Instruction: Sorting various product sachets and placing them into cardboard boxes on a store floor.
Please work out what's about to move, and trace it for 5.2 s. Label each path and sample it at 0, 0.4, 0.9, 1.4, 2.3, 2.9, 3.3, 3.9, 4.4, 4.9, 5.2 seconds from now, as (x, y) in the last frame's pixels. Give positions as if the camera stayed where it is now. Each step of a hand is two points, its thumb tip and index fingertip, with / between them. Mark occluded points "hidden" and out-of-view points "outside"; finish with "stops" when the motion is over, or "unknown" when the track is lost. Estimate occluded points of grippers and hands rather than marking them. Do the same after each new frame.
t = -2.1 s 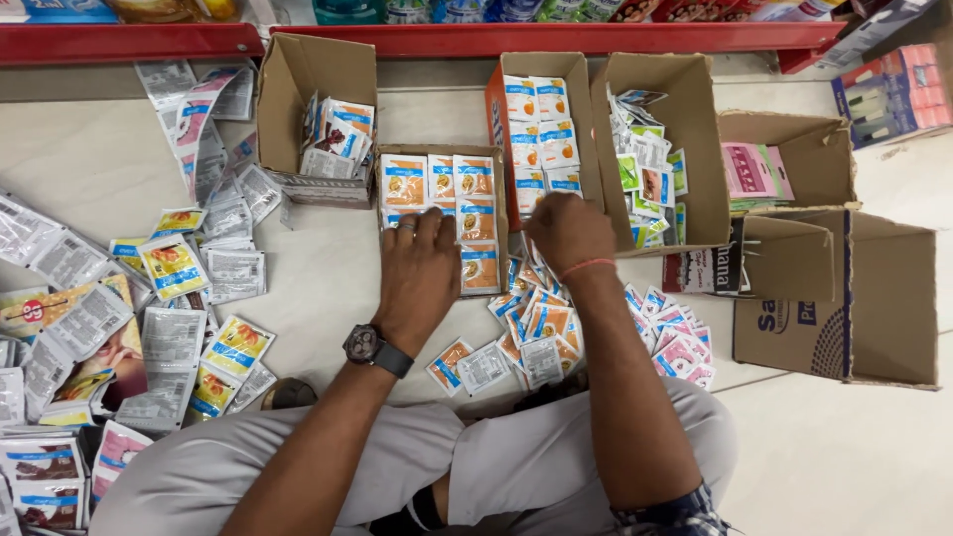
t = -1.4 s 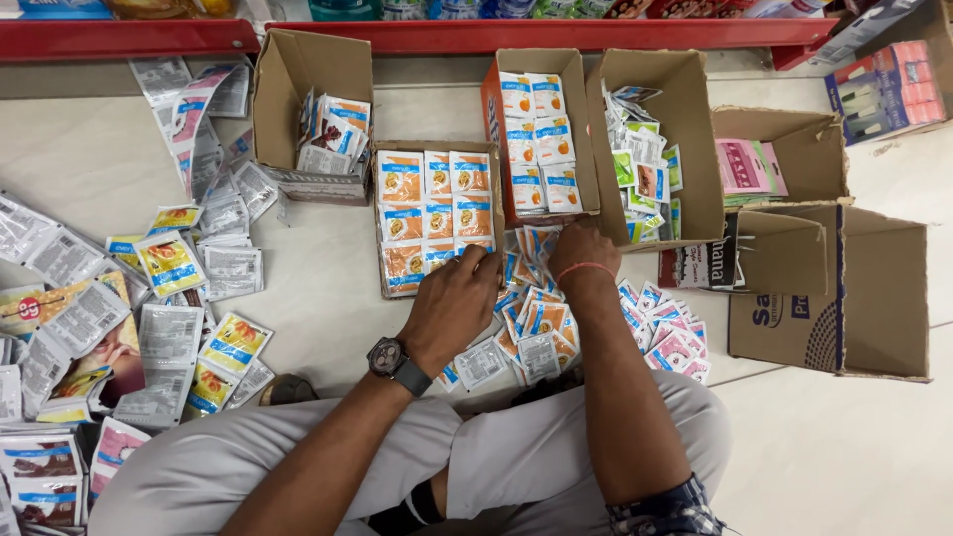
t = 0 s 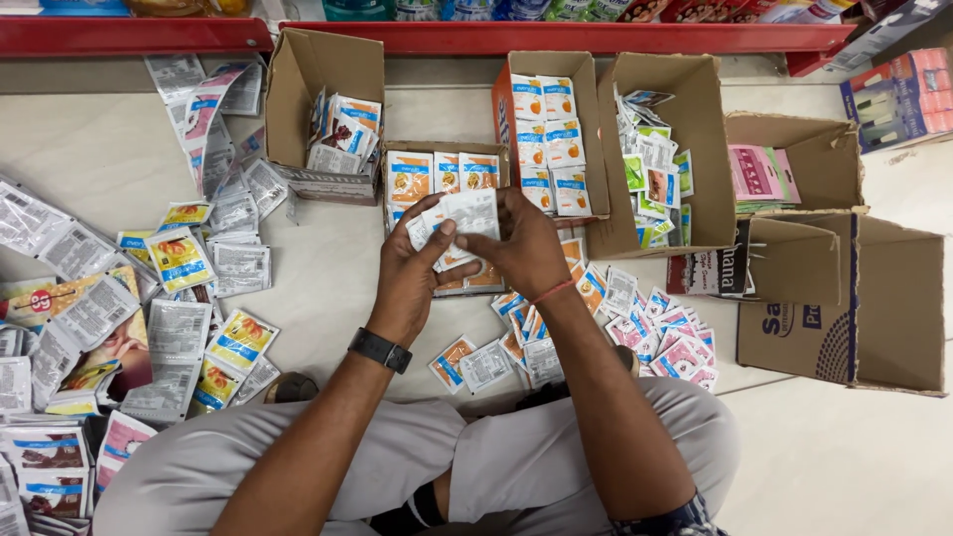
orange and white sachet: (471, 213) (483, 201) (444, 212) (467, 221) (463, 214) (460, 211) (451, 181) (436, 178) (439, 170) stops
orange and white sachet: hidden hidden hidden hidden hidden hidden hidden hidden (429, 233) (440, 214) (461, 197)
small bunch of orange sachets: (435, 231) (431, 231) (432, 243) (430, 237) (438, 255) (426, 241) (425, 236) (424, 237) (408, 221) (401, 213) (392, 225)
left hand: (449, 224)/(446, 197) (434, 220)/(412, 186) (419, 212)/(429, 198) (453, 234)/(451, 215) (429, 225)/(438, 217) (413, 220)/(426, 207) (411, 220)/(413, 202) (409, 221)/(411, 203) (413, 216)/(406, 191) (408, 205)/(409, 184) (406, 211)/(407, 186)
right hand: (461, 242)/(476, 203) (476, 219)/(488, 195) (448, 244)/(445, 210) (468, 229)/(478, 179) (474, 219)/(486, 198) (478, 214)/(469, 208) (459, 204)/(458, 183) (453, 211)/(442, 180) (456, 207)/(441, 174) (438, 224)/(441, 177) (463, 204)/(472, 163)

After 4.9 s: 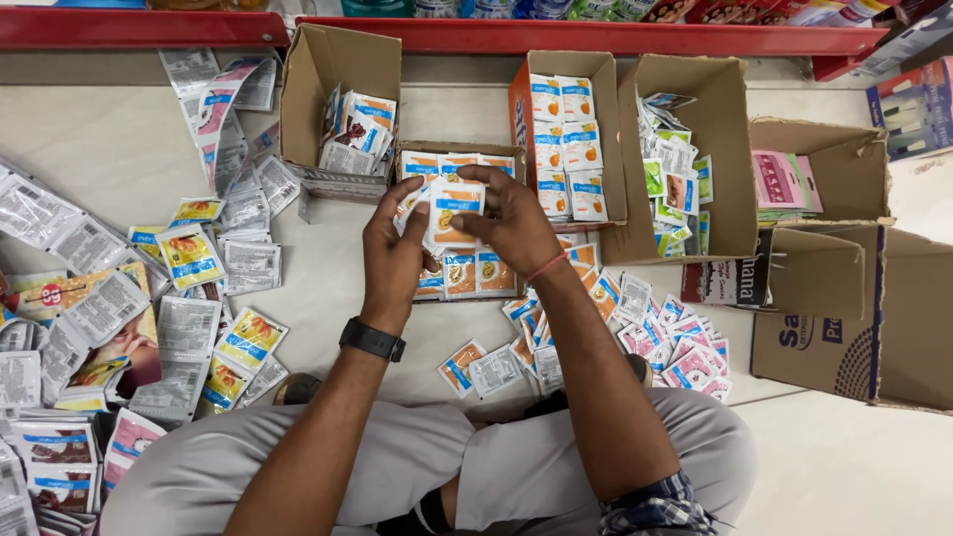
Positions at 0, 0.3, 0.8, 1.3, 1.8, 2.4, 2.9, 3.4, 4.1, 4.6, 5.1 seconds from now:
orange and white sachet: (456, 213) (477, 196) (490, 175) stops
orange and white sachet: hidden (424, 212) (432, 218) (429, 215) (430, 215) (433, 208) (454, 178) (427, 197) (453, 182) (459, 213) (446, 206)
small bunch of orange sachets: (415, 211) (406, 223) (411, 227) (410, 225) (411, 225) (403, 213) (415, 210) (403, 217) (411, 220) (408, 201) (393, 193)
left hand: (423, 204)/(424, 182) (420, 210)/(422, 183) (423, 212)/(426, 189) (420, 211)/(423, 187) (420, 212)/(420, 187) (422, 206)/(414, 181) (410, 203)/(413, 184) (412, 196)/(424, 198) (433, 195)/(428, 197) (432, 205)/(422, 204) (406, 190)/(404, 189)
right hand: (453, 223)/(457, 175) (478, 203)/(489, 161) (501, 188)/(508, 164) (479, 214)/(479, 189) (470, 222)/(474, 181) (450, 202)/(450, 185) (474, 185)/(476, 169) (449, 216)/(446, 196) (461, 194)/(477, 140) (462, 203)/(463, 187) (456, 212)/(455, 201)

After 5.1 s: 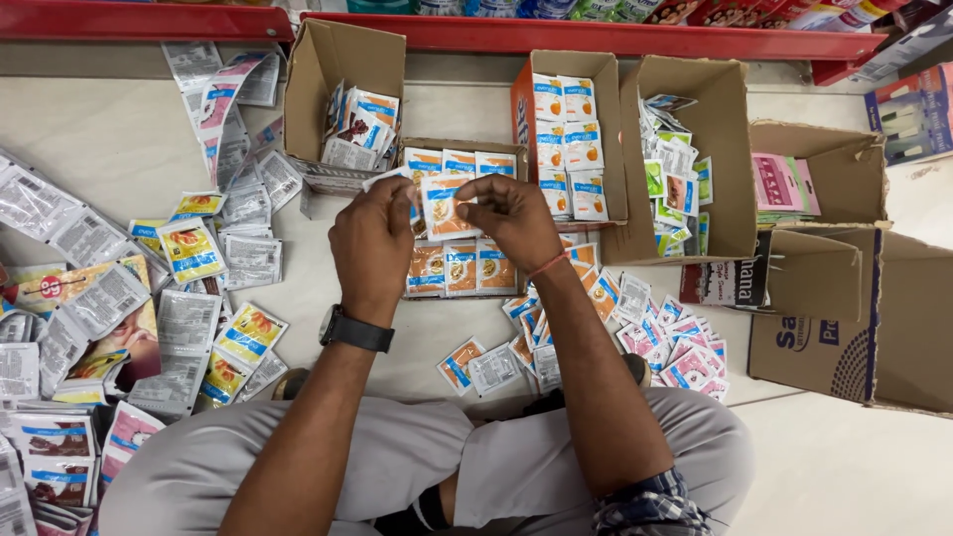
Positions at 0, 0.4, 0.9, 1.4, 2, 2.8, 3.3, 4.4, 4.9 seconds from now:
orange and white sachet: (448, 205) (428, 227) (421, 231) hidden hidden (424, 214) stops
small bunch of orange sachets: (396, 192) (389, 188) (403, 197) (423, 196) (454, 199) (461, 220) stops
small bunch of orange sachets: hidden hidden hidden hidden hidden hidden hidden (563, 256) (577, 229)
left hand: (408, 189)/(406, 188) (392, 195)/(397, 171) (398, 197)/(401, 171) (419, 201)/(408, 168) (437, 215)/(424, 196) (429, 243)/(432, 237) (470, 256)/(469, 233) (528, 298)/(527, 294) (514, 261)/(523, 262)
right hand: (458, 212)/(457, 201) (430, 230)/(436, 210) (421, 238)/(423, 214) (447, 196)/(440, 181) (462, 201)/(476, 175) (460, 233)/(466, 206) (499, 211)/(500, 202) (559, 254)/(572, 245) (588, 242)/(581, 230)

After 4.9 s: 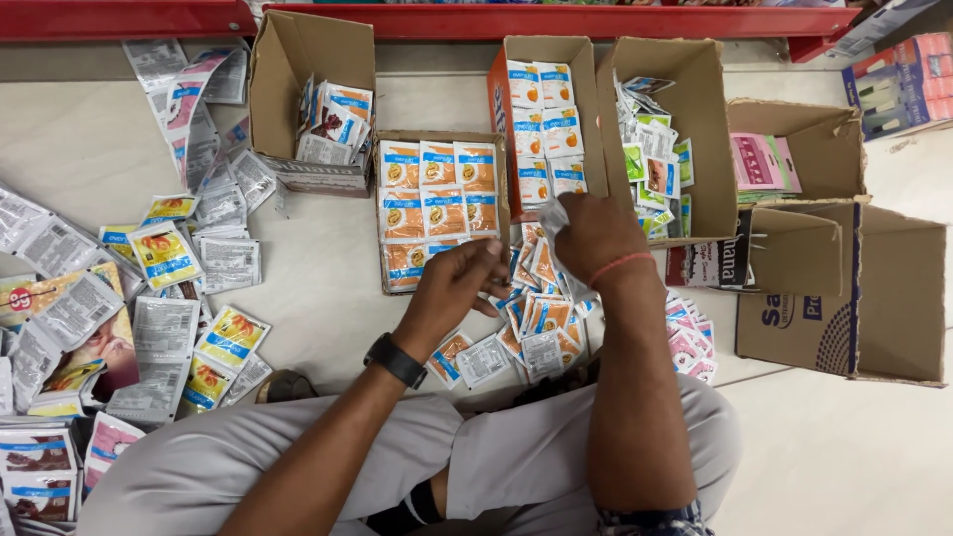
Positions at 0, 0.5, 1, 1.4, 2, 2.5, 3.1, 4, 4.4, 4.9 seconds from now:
orange and white sachet: hidden hidden (465, 239) (480, 211) (476, 220) (468, 201) (478, 212) (482, 210) hidden hidden
orange and white sachet: hidden hidden (431, 271) (425, 264) (446, 266) (445, 266) (433, 267) (423, 262) (422, 260) (428, 225)
small bunch of orange sachets: (557, 217) (441, 222) (430, 214) (432, 206) (433, 240) (432, 242) (427, 227) (417, 220) (414, 216) (386, 192)
left hand: (494, 252)/(504, 253) (374, 195)/(438, 184) (443, 232)/(435, 178) (435, 224)/(426, 169) (437, 231)/(455, 203) (446, 215)/(452, 210) (435, 227)/(441, 212) (425, 221)/(429, 208) (426, 219)/(429, 199) (402, 193)/(401, 172)
right hand: (569, 230)/(562, 217) (451, 265)/(430, 215) (460, 248)/(452, 191) (470, 232)/(490, 181) (499, 228)/(477, 181) (486, 197)/(499, 162) (490, 201)/(493, 170) (446, 235)/(456, 195) (467, 234)/(450, 191) (440, 232)/(451, 227)

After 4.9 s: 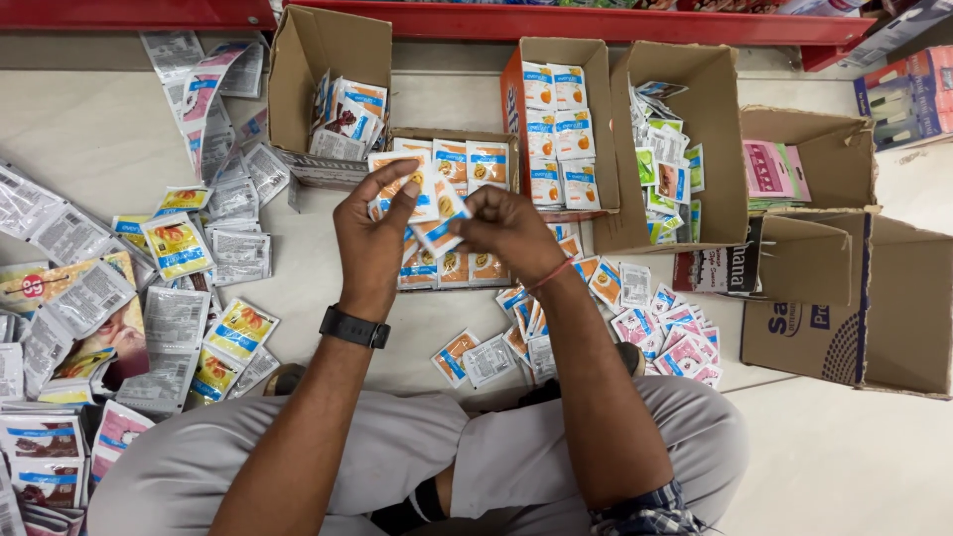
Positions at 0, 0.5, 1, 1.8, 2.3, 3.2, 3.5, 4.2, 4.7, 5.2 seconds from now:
orange and white sachet: (442, 220) (455, 217) (450, 224) (420, 265) stops
small bunch of orange sachets: (401, 186) (405, 210) (397, 198) (402, 205) (427, 212) (445, 247) (449, 236) (448, 226) (447, 219) (436, 224)
left hand: (417, 188)/(417, 167) (435, 200)/(434, 200) (409, 195)/(411, 190) (406, 199)/(412, 181) (427, 211)/(417, 151) (435, 219)/(424, 193) (425, 243)/(425, 222) (424, 253)/(426, 239) (439, 212)/(432, 179) (421, 189)/(421, 165)
right hand: (453, 227)/(463, 224) (459, 210)/(458, 180) (461, 218)/(464, 194) (421, 262)/(420, 234) (442, 216)/(459, 188) (452, 234)/(455, 204) (461, 246)/(469, 218) (450, 268)/(452, 238) (453, 236)/(459, 227) (435, 239)/(455, 208)

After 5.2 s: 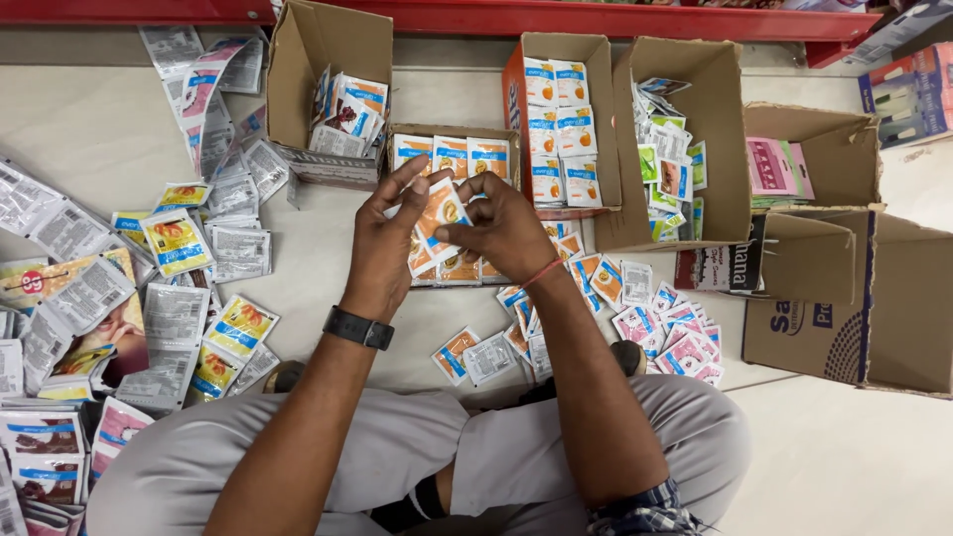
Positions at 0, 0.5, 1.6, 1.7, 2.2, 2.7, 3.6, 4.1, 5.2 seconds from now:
small bunch of orange sachets: (439, 220) (468, 203) (464, 227) (461, 226) (421, 220) (435, 196) (423, 156) (415, 152) (422, 158)
left hand: (424, 185)/(424, 161) (449, 216)/(440, 206) (454, 234)/(456, 203) (445, 223)/(450, 194) (404, 171)/(408, 140) (437, 192)/(439, 185) (425, 221)/(421, 185) (423, 218)/(411, 179) (522, 272)/(521, 259)
right hand: (438, 236)/(458, 204) (478, 200)/(486, 158) (479, 251)/(472, 229) (481, 254)/(474, 234) (449, 221)/(449, 219) (452, 206)/(460, 194) (442, 190)/(440, 156) (432, 200)/(423, 165) (533, 220)/(536, 216)

